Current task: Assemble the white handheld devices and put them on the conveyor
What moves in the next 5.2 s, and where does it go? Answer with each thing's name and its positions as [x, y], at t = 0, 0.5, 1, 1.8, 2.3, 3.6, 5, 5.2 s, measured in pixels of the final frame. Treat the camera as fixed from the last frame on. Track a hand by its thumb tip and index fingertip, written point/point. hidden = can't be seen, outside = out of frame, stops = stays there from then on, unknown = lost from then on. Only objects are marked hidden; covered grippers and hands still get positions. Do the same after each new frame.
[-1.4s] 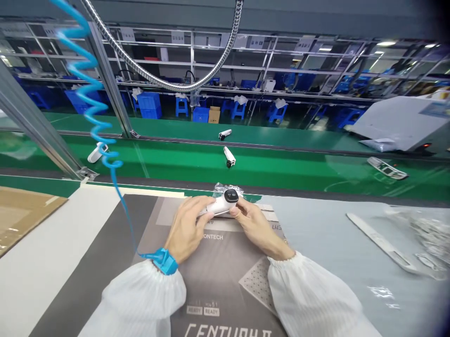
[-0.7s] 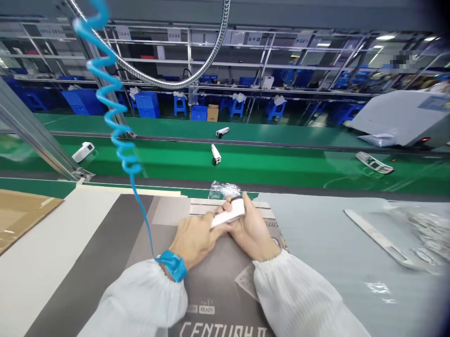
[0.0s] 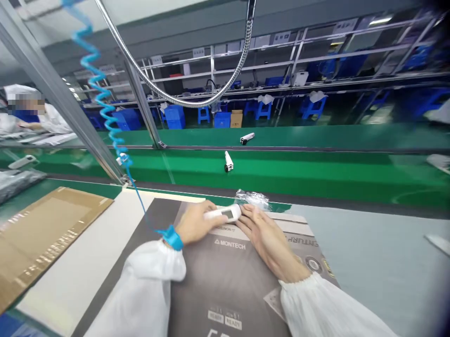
white handheld device: [224, 214] [193, 154] [166, 164] stops
white handheld device: [229, 162] [229, 162] [215, 160] [228, 209] [235, 213] [232, 213] [238, 211] [242, 207]
left hand: [224, 212]/[217, 208] [207, 160]/[202, 157] [210, 164]/[204, 158] [244, 219]/[244, 215] [230, 221]/[240, 212] [237, 217]/[239, 212] [241, 215]/[242, 210] [240, 218]/[242, 208]
right hand: [251, 204]/[242, 206] [245, 207]/[239, 207] [245, 206]/[240, 207] [246, 209]/[241, 220] [249, 212]/[247, 208] [251, 208]/[252, 213] [251, 208]/[250, 211] [251, 208]/[254, 206]

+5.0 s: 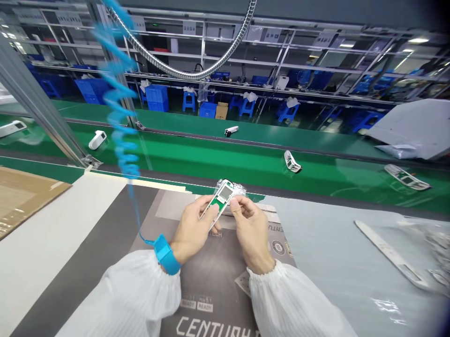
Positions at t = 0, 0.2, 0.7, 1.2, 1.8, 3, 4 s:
white handheld device: [220, 200] [224, 197] [229, 197] [195, 188] [199, 190] [245, 220] [199, 200]
white plastic cover: [390, 253] [390, 253] [390, 253] [390, 253] [392, 248] [251, 224] [201, 199]
left hand: [221, 205]/[222, 200] [220, 208]/[222, 198] [221, 214]/[227, 199] [194, 196]/[193, 189] [205, 194]/[199, 189] [240, 230]/[242, 217] [205, 199]/[194, 197]
right hand: [232, 198]/[229, 201] [232, 198]/[233, 197] [233, 198]/[227, 209] [244, 191]/[246, 195] [377, 236]/[388, 247] [263, 192]/[244, 202] [229, 196]/[219, 197]

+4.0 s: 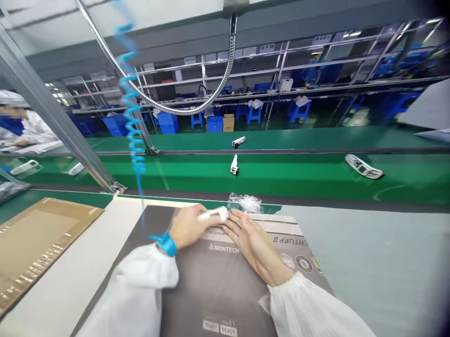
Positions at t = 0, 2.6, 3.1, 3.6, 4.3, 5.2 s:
white handheld device: [213, 215] hidden hidden hidden [66, 175] [66, 175]
white handheld device: [234, 165] [234, 165] [234, 165] [234, 165] [207, 213] [202, 196]
stack of white plastic covers: hidden hidden hidden outside [397, 266] [397, 266]
left hand: [219, 214]/[209, 212] outside outside [233, 220]/[232, 217] [228, 217]/[222, 214] [195, 206]/[192, 208]

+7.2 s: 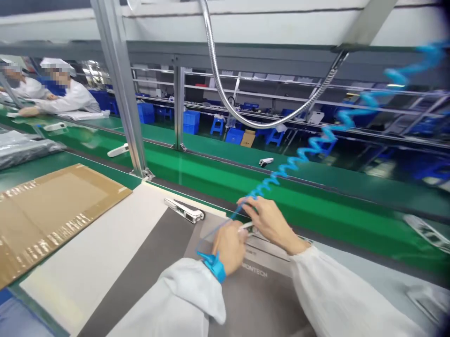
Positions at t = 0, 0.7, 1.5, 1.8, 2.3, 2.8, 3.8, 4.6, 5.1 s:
white handheld device: [243, 228] [260, 231] [267, 231] [245, 218] [242, 216] [241, 217] [261, 229] [268, 238] [273, 239]
stack of white plastic covers: [430, 304] [430, 304] [430, 304] [430, 304] outside outside stops
white plastic cover: hidden hidden hidden hidden hidden [444, 329] [411, 315] [278, 244] [283, 244]
left hand: [247, 232]/[249, 231] [258, 235]/[259, 239] [268, 243]/[270, 239] [244, 229]/[246, 228] [253, 223]/[247, 229] [251, 222]/[247, 228] [266, 225]/[270, 236] [279, 250]/[268, 240] [280, 250]/[277, 241]
right hand: [244, 206]/[237, 207] [280, 232]/[280, 239] [286, 228]/[276, 233] [282, 226]/[277, 235] [435, 302]/[430, 308] outside [392, 289]/[408, 309] [289, 245]/[281, 231] [295, 246]/[282, 236]

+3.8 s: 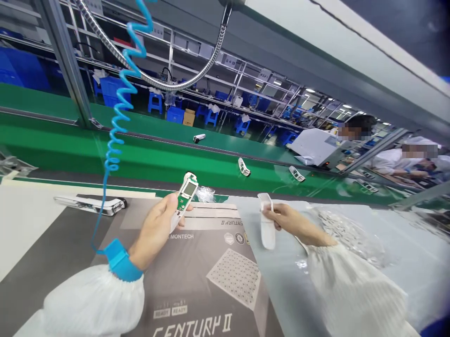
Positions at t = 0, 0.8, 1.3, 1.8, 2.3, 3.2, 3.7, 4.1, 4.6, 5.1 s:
white handheld device: [184, 198] [198, 201] [202, 201] [215, 217] [193, 217] [121, 152] stops
white handheld device: [244, 167] [244, 167] [244, 167] [244, 167] [244, 167] [208, 159] [227, 214] [201, 204] [176, 198] [179, 196]
white plastic cover: [266, 220] [195, 207] [198, 206] [207, 221] [185, 220] hidden hidden hidden hidden hidden
left hand: [179, 194]/[188, 203] [194, 211]/[189, 206] [195, 212]/[194, 205] [204, 232]/[191, 228] [204, 220]/[201, 205] [211, 171]/[205, 162] [201, 202]/[199, 189] [194, 213]/[196, 208] [175, 204]/[176, 203] [176, 200]/[175, 202]
right hand: [260, 209]/[266, 218] [201, 205]/[198, 195] [204, 204]/[198, 199] [221, 196]/[213, 206] [203, 204]/[192, 208] [208, 199]/[198, 204] [217, 195]/[201, 206] [205, 204]/[200, 208] [208, 202]/[206, 208] [279, 214]/[278, 213]

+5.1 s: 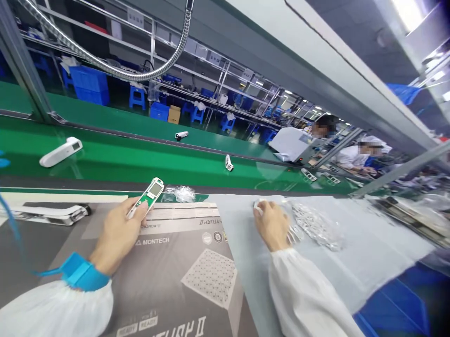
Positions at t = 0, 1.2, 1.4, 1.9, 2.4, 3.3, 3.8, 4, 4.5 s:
white handheld device: [146, 198] [182, 217] [188, 212] [181, 214] [166, 219] [107, 156] stops
white handheld device: [229, 163] [229, 163] [229, 163] [229, 163] [229, 163] [229, 163] [169, 157] [153, 173] [149, 212]
left hand: [148, 203]/[148, 205] [172, 227]/[173, 216] [179, 223]/[182, 212] [177, 223]/[170, 209] [182, 222]/[183, 206] [139, 208]/[142, 198] [139, 208]/[145, 200] [145, 199]/[141, 184] [160, 210]/[165, 211]
right hand: [255, 210]/[255, 208] [187, 222]/[188, 204] [202, 194]/[191, 197] [200, 194]/[189, 200] [186, 201]/[177, 203] [188, 181]/[187, 182] [178, 162]/[179, 158] [182, 164]/[179, 161] [180, 199]/[181, 200]

